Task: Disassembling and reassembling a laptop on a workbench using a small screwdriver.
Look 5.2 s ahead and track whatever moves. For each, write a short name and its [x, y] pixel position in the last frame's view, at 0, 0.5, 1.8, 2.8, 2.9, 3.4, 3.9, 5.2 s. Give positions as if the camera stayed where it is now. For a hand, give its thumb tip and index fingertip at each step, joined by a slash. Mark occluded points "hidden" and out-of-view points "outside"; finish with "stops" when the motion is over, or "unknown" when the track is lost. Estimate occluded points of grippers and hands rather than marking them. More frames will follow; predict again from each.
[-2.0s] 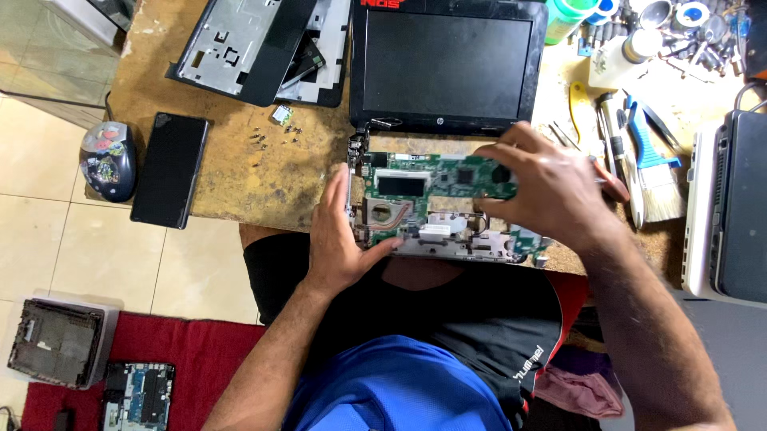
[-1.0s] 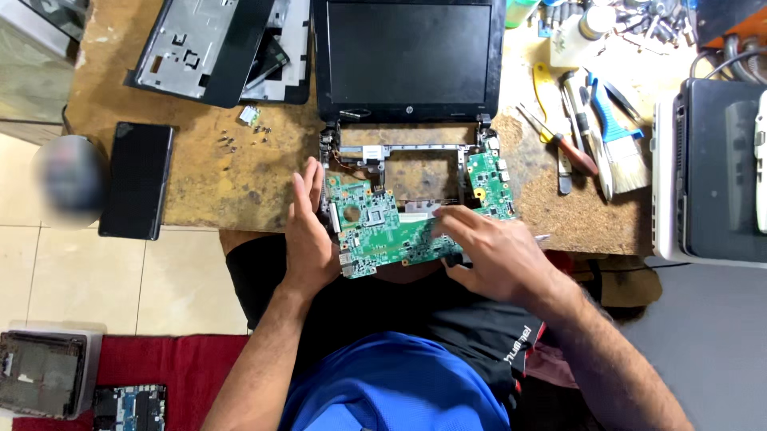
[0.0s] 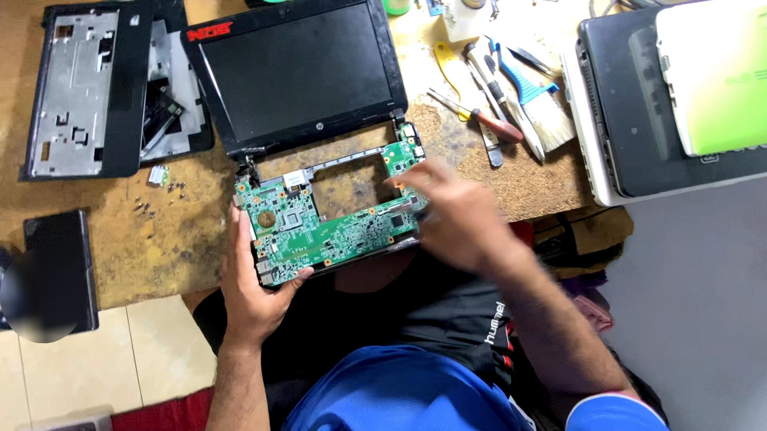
green laptop motherboard: [340, 232] [340, 232] [332, 237] [330, 237] [332, 240] [330, 238] [360, 227] [360, 227]
black and silver precision screwdriver: hidden hidden [417, 174] [415, 182] [422, 184] [433, 201] [451, 203] [287, 186]
left hand: [312, 272]/[240, 215] [321, 279]/[236, 209] [265, 248]/[250, 211] [262, 245]/[247, 209] [262, 243]/[248, 209] [286, 210]/[253, 177] [330, 219]/[338, 197] [280, 226]/[287, 218]
right hand: [423, 216]/[391, 183] [436, 229]/[402, 181] [352, 263]/[333, 224] [350, 255]/[332, 229] [352, 255]/[328, 229] [357, 257]/[332, 227] [441, 210]/[434, 187] [272, 191]/[266, 180]

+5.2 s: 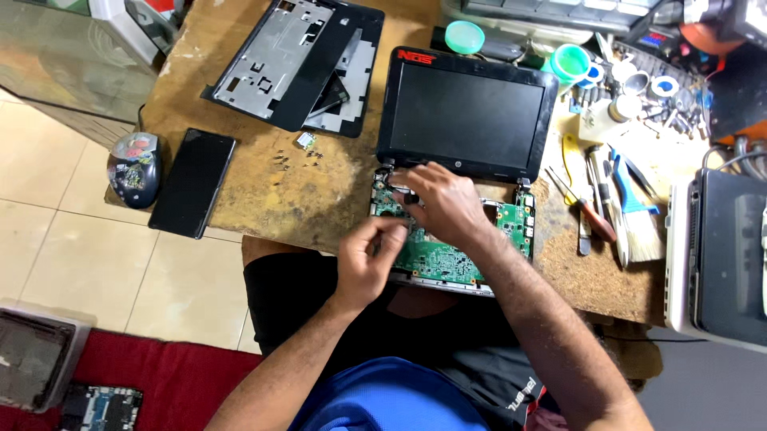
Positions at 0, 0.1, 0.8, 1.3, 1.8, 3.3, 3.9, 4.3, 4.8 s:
black and silver precision screwdriver: [411, 199] [411, 206] [481, 201] [412, 201] [417, 178] [530, 231] [521, 231] [520, 227] [522, 210]
left hand: [404, 228]/[409, 224] [377, 212]/[388, 209] [385, 187]/[385, 183] [387, 194]/[385, 182] [391, 198]/[384, 183] [392, 223]/[408, 202] [279, 192]/[268, 175] [316, 203]/[318, 207] [404, 235]/[400, 231]
right hand: [397, 197]/[396, 186] [399, 202]/[398, 194] [408, 208]/[400, 198] [399, 200]/[399, 198] [404, 194]/[401, 186] [552, 225]/[569, 219] [542, 228]/[562, 224] [538, 223]/[560, 222] [533, 207]/[556, 205]

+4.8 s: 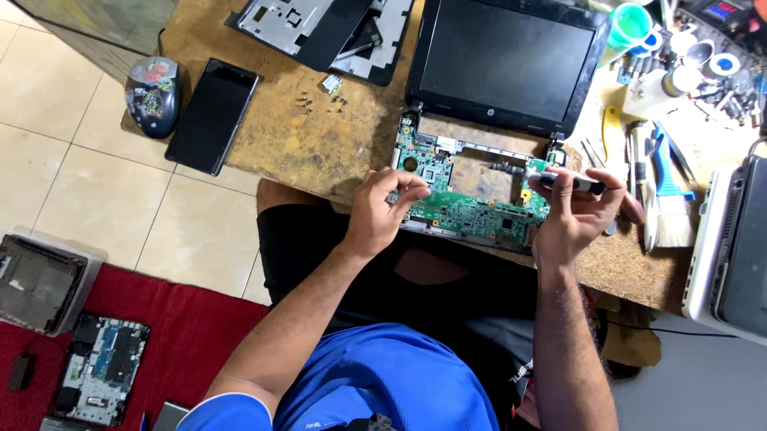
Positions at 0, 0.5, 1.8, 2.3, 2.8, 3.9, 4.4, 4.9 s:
black and silver precision screwdriver: [554, 180] [490, 194] [479, 191] [454, 213] [441, 212] [421, 215] stops
left hand: [428, 193]/[423, 188] [419, 185]/[422, 191] [407, 180]/[420, 187] [403, 175]/[421, 173] [407, 178]/[425, 177] [406, 180]/[426, 178] [434, 237]/[426, 208] [418, 239]/[420, 212]
right hand: [567, 177]/[592, 177] [502, 189]/[535, 185] [481, 192]/[508, 189] [441, 216]/[448, 205] [427, 215]/[430, 206] [409, 223]/[413, 210] [406, 223]/[418, 212] [423, 231]/[423, 215]

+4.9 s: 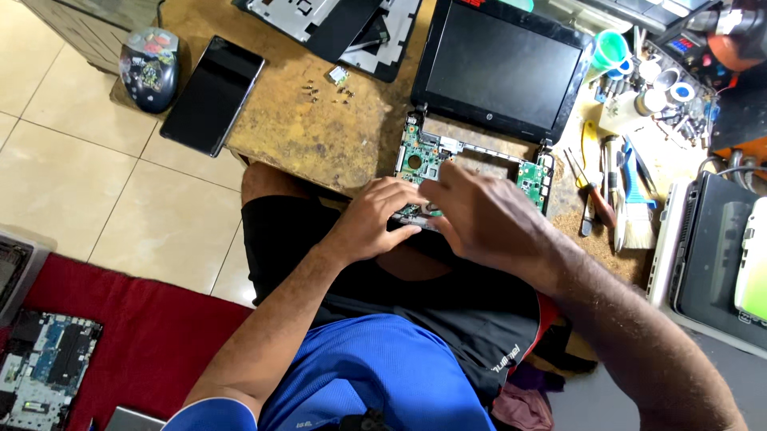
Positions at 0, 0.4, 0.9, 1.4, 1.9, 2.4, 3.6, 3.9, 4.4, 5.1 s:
black and silver precision screwdriver: [431, 208] hidden hidden hidden hidden hidden [464, 205] [464, 205] [487, 204] [501, 202]
laptop palm rest cover with metal plate: [307, 19] [307, 19] [307, 19] [307, 19] [307, 19] [307, 19] [307, 19] [307, 19] [307, 19] outside
left hand: [420, 230]/[424, 203] [422, 229]/[421, 209] [421, 231]/[421, 202] [417, 230]/[419, 195] [419, 227]/[418, 199] [417, 226]/[415, 203] [441, 196]/[439, 192] [447, 195]/[448, 188] [316, 43]/[284, 38] [309, 7]/outside
right hand: [433, 219]/[433, 204] [424, 205]/[428, 199] [419, 202]/[429, 195] [427, 212]/[404, 182] [421, 202]/[415, 188] [417, 206]/[412, 190] [470, 205]/[473, 197] [468, 206]/[471, 199] [496, 207]/[499, 202] [513, 212]/[515, 203]

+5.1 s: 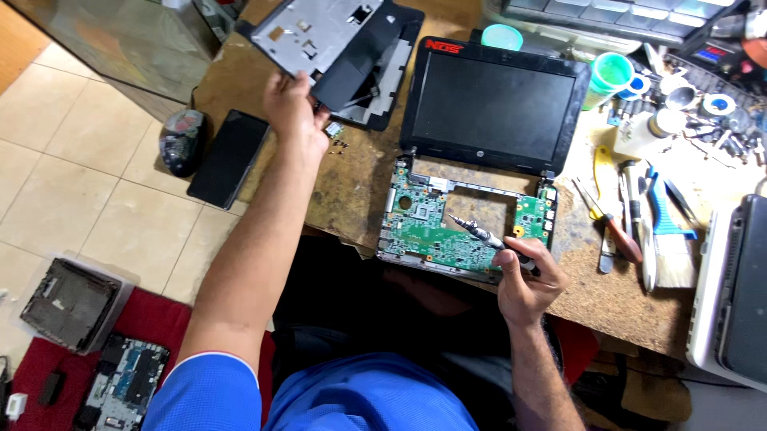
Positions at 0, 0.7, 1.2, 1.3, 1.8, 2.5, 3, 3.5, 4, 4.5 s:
black and silver precision screwdriver: [491, 241] [632, 259] [633, 264] [637, 263] [618, 259] [586, 239] [566, 237] [553, 238] stops
laptop palm rest cover with metal plate: [326, 41] [476, 212] [476, 226] [479, 223] [473, 221] stops
left hand: [306, 78]/[296, 62] [395, 209]/[392, 189] [393, 214]/[392, 191] [390, 212]/[389, 189] [386, 208]/[390, 182] [390, 201]/[395, 174] [390, 203]/[394, 179] [433, 223]/[436, 193] [455, 252]/[452, 215] [462, 250]/[464, 205]
right hand: [503, 251]/[507, 241] [625, 268]/[632, 248] [575, 255]/[597, 259] [576, 250]/[598, 257] [557, 250]/[584, 256] [553, 248]/[560, 259] [535, 246]/[557, 258] [543, 233]/[547, 247] [539, 231]/[536, 235] [519, 243]/[549, 222]

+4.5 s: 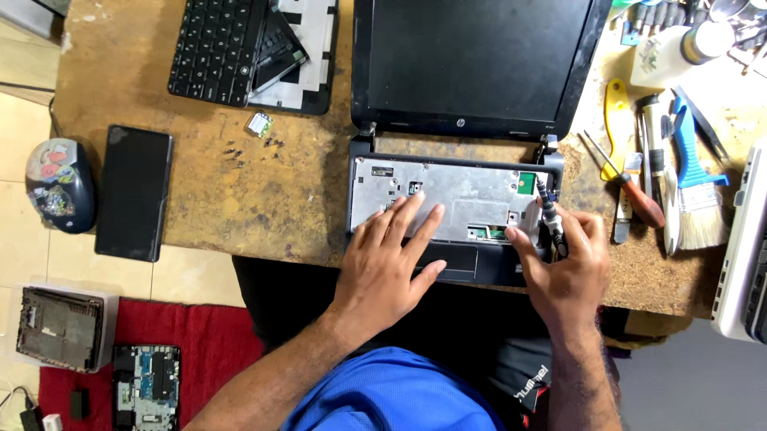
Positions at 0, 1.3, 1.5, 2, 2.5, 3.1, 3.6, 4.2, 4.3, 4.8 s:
black and silver precision screwdriver: [551, 218] [593, 247] [596, 216] [553, 181] [547, 181] [450, 236] [441, 241] [429, 233] [420, 226] [370, 169]
left hand: [446, 262]/[440, 208] [498, 272]/[494, 216] [483, 263]/[486, 215] [238, 173]/[226, 165] [232, 175]/[231, 173] [390, 237]/[384, 227] [381, 229]/[382, 223] [380, 227]/[377, 222] [366, 225]/[371, 211] [322, 208]/[332, 187]
right hand: [514, 231]/[548, 201] [544, 239]/[567, 234] [578, 201]/[565, 204] [540, 203]/[552, 181] [536, 210]/[548, 187] [470, 246]/[482, 237] [457, 240]/[462, 237] [450, 233]/[444, 230] [439, 225]/[436, 219] [375, 160]/[371, 155]

